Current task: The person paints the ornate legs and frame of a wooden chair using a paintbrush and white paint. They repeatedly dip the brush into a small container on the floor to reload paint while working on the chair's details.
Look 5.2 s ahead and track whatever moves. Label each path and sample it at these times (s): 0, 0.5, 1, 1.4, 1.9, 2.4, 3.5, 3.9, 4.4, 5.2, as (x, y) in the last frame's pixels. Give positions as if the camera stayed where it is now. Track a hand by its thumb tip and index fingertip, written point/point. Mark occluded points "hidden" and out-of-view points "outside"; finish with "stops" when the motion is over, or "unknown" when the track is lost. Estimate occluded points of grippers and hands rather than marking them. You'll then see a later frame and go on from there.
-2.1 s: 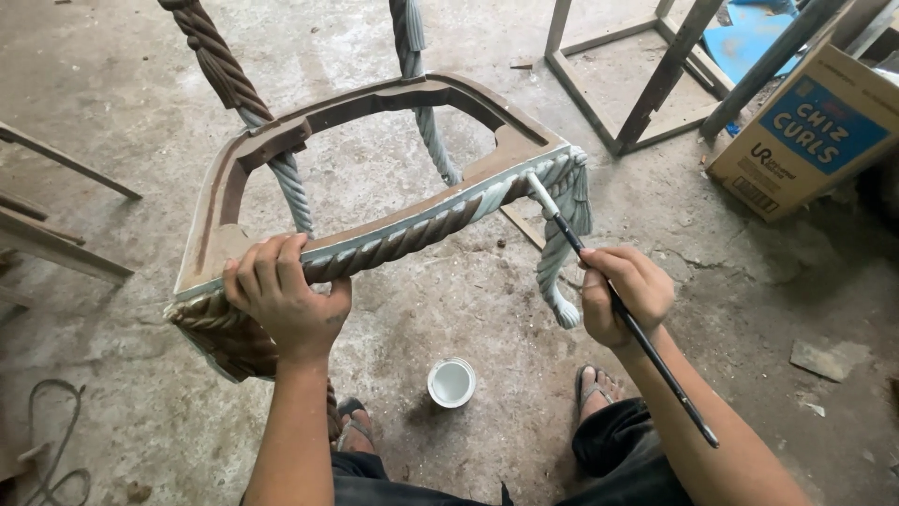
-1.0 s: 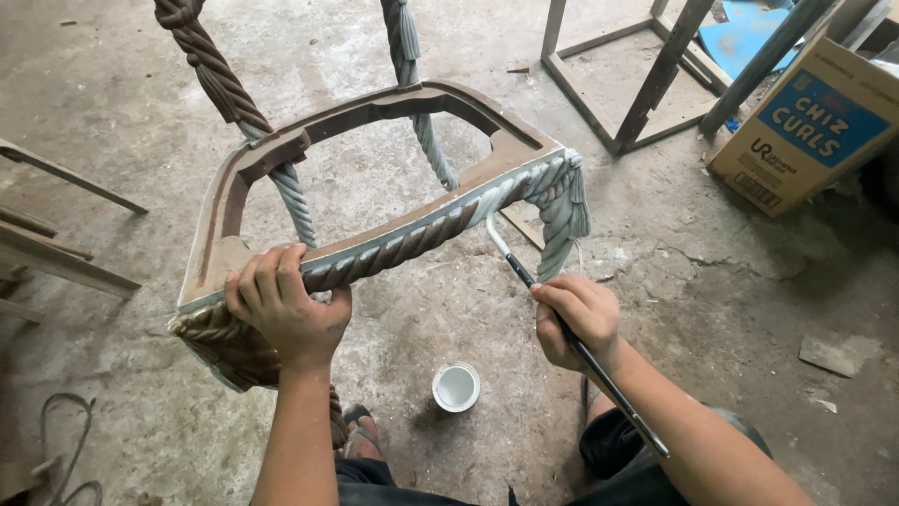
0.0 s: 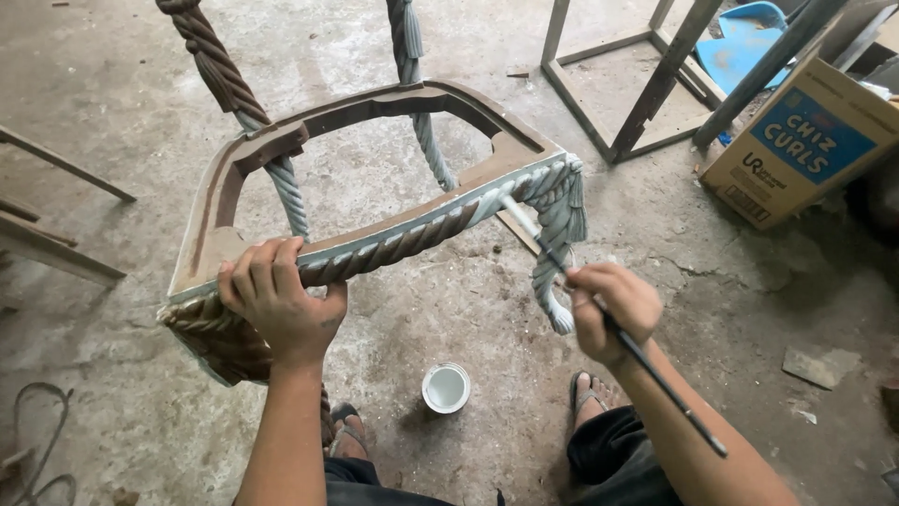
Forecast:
long black-handled paintbrush: (610, 320) (626, 302) (574, 320) (560, 335) (604, 308) (609, 318) (571, 329) (611, 311) (579, 315) (610, 294)
left hand: (344, 256)/(298, 242) (329, 258)/(298, 241) (328, 258)/(298, 240) (323, 261)/(298, 239) (329, 257)/(298, 242) (339, 254)/(299, 242) stops
right hand: (573, 294)/(562, 284) (589, 267)/(578, 258) (549, 287)/(540, 280) (532, 302)/(524, 296) (578, 279)/(570, 267) (577, 290)/(566, 282) (545, 300)/(540, 294) (583, 280)/(572, 272) (555, 282)/(549, 273) (585, 258)/(573, 252)

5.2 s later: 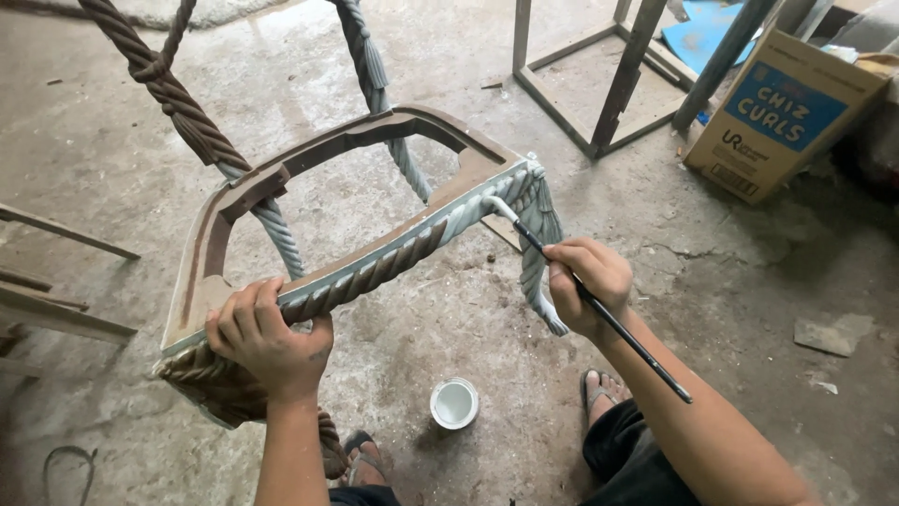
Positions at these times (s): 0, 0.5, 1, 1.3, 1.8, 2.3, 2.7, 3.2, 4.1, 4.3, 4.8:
long black-handled paintbrush: (584, 292) (566, 327) (572, 308) (553, 335) (579, 324) (612, 289) (620, 267) (588, 301) (590, 296) (583, 313) (589, 306)
right hand: (556, 260)/(544, 255) (538, 299)/(531, 294) (551, 286)/(545, 274) (525, 311)/(518, 309) (548, 292)/(542, 289) (575, 263)/(567, 255) (588, 246)/(581, 240) (548, 279)/(543, 272) (562, 273)/(560, 267) (550, 283)/(546, 280) (556, 278)/(551, 274)

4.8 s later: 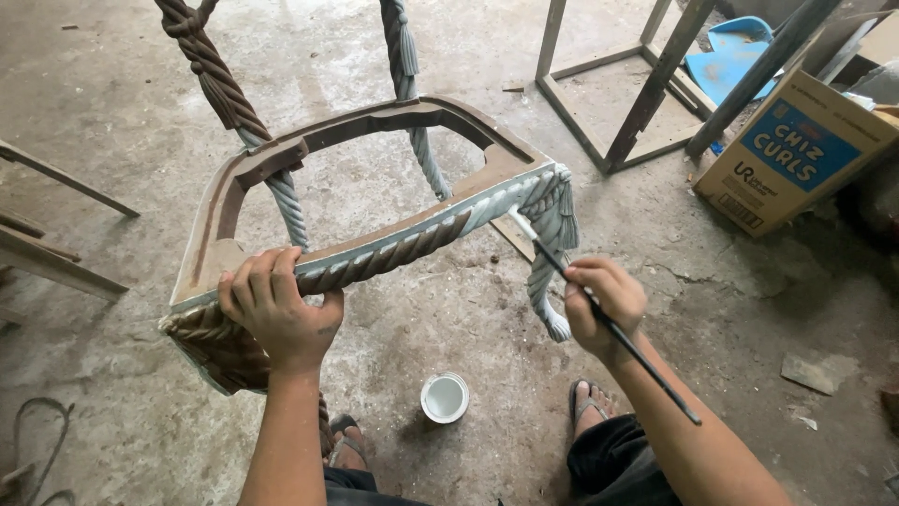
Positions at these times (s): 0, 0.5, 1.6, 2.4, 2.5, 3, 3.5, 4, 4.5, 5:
long black-handled paintbrush: (598, 312) (606, 300) (647, 282) (645, 279) (634, 287) (690, 281) (653, 290) (649, 308) (636, 298) (648, 293)
rope-carved wooden chair frame: (381, 246) (380, 247) (372, 253) (375, 251) (377, 252) (385, 276) stops
left hand: (335, 263)/(297, 250) (336, 264)/(297, 252) (325, 274)/(298, 254) (334, 268)/(300, 253) (335, 269)/(300, 253) (337, 292)/(307, 276) (339, 292)/(310, 277) (334, 294)/(309, 275) stops
right hand: (568, 281)/(564, 276) (581, 268)/(576, 264) (605, 244)/(602, 241) (609, 246)/(605, 241) (594, 258)/(589, 256) (611, 242)/(620, 241) (570, 248)/(574, 262) (558, 260)/(561, 276) (558, 249)/(560, 267) (563, 241)/(565, 258)

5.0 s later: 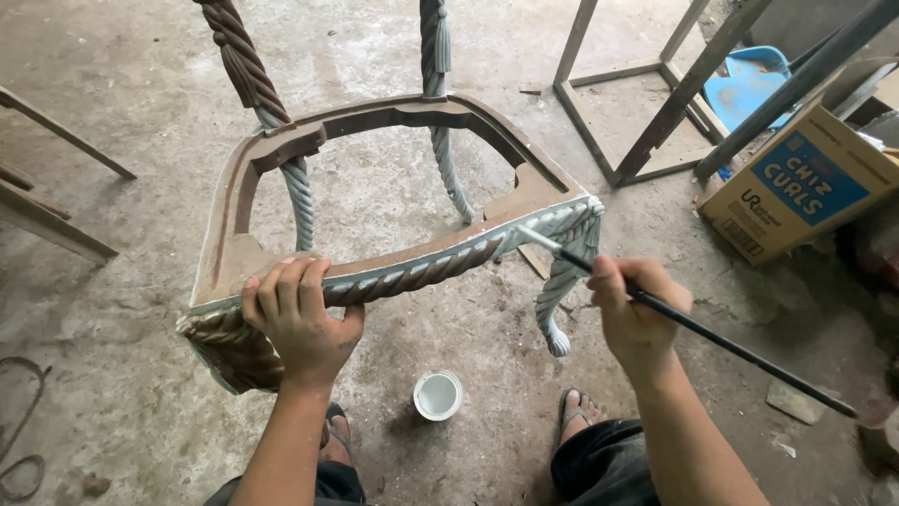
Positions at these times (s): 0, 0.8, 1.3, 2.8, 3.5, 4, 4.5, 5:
long black-handled paintbrush: (674, 315) (661, 310) (687, 293) (744, 233) (758, 240) (729, 228) (660, 275) (730, 253)
right hand: (592, 254)/(590, 270) (587, 256)/(591, 264) (617, 238)/(619, 249) (657, 217)/(657, 210) (665, 214)/(669, 210) (659, 214)/(657, 211) (586, 251)/(584, 247) (645, 229)/(645, 228)

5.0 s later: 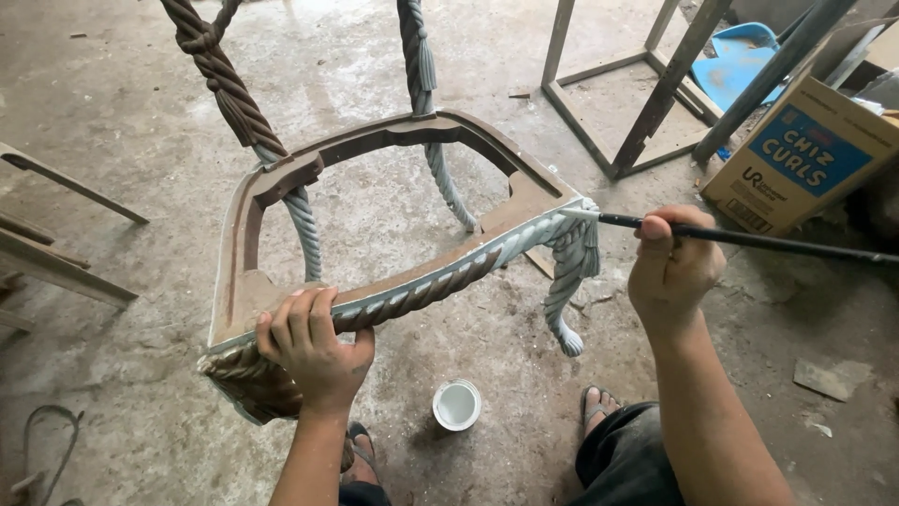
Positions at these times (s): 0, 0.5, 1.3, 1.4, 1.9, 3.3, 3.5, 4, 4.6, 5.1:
long black-handled paintbrush: (728, 236) (725, 236) (710, 268) (697, 267) (700, 275) (527, 346) (493, 373) (472, 402) (482, 407) (531, 386)
rope-carved wooden chair frame: (413, 285) (415, 285) (411, 285) (412, 284) (402, 258) (383, 243) (379, 255) (373, 258) (380, 266) (374, 255)
left hand: (364, 304)/(332, 292) (363, 303)/(333, 291) (369, 302)/(332, 291) (365, 302)/(332, 288) (306, 294)/(263, 273) (271, 276)/(230, 265) (267, 286)/(231, 274) (274, 304)/(236, 281) (271, 307)/(237, 282) (272, 296)/(210, 282)
right hand: (641, 222)/(641, 220) (632, 221)/(630, 223) (614, 245)/(611, 249) (611, 245)/(609, 246) (635, 238)/(630, 234) (494, 339)/(491, 335) (477, 376)/(481, 376) (470, 416)/(469, 405) (470, 406)/(469, 407) (527, 376)/(525, 388)

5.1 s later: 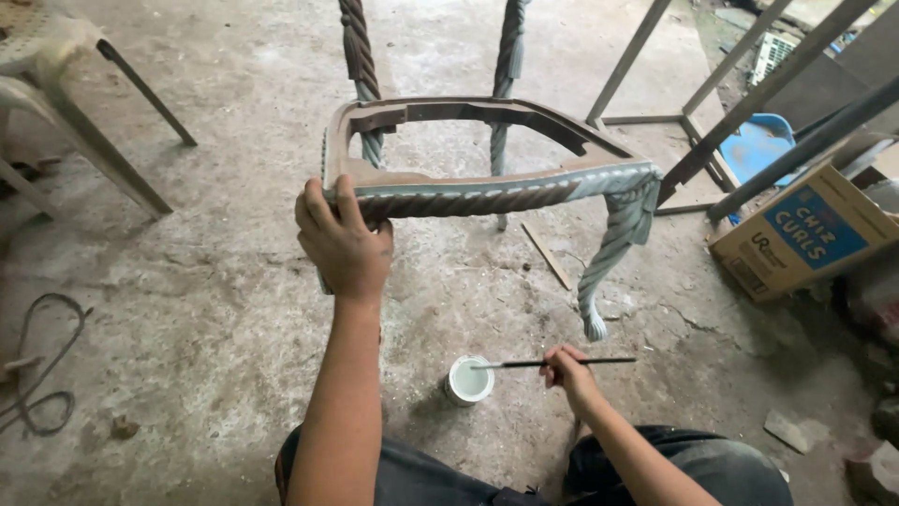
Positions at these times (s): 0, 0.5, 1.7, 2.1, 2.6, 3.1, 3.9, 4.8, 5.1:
long black-handled paintbrush: (552, 363) (683, 254) (603, 246) (609, 262) (603, 262) (617, 266) (626, 275) stops
rope-carved wooden chair frame: (480, 195) (485, 181) (487, 178) (495, 162) (495, 157) (501, 182) (495, 167) (485, 175) (490, 174)
left hand: (376, 211)/(341, 179) (360, 200)/(334, 169) (501, 226)/(502, 188) (515, 178)/(508, 180) (519, 174)/(511, 177) (522, 201)/(505, 199) (522, 182)/(516, 188) (430, 146)/(416, 167) (444, 148)/(424, 165)
right hand: (550, 354)/(546, 364) (668, 253)/(656, 237) (582, 233)/(585, 225) (592, 245)/(590, 237) (589, 247)/(584, 238) (604, 250)/(595, 239) (610, 253)/(606, 238) (601, 262)/(598, 248) (600, 251)/(597, 235)

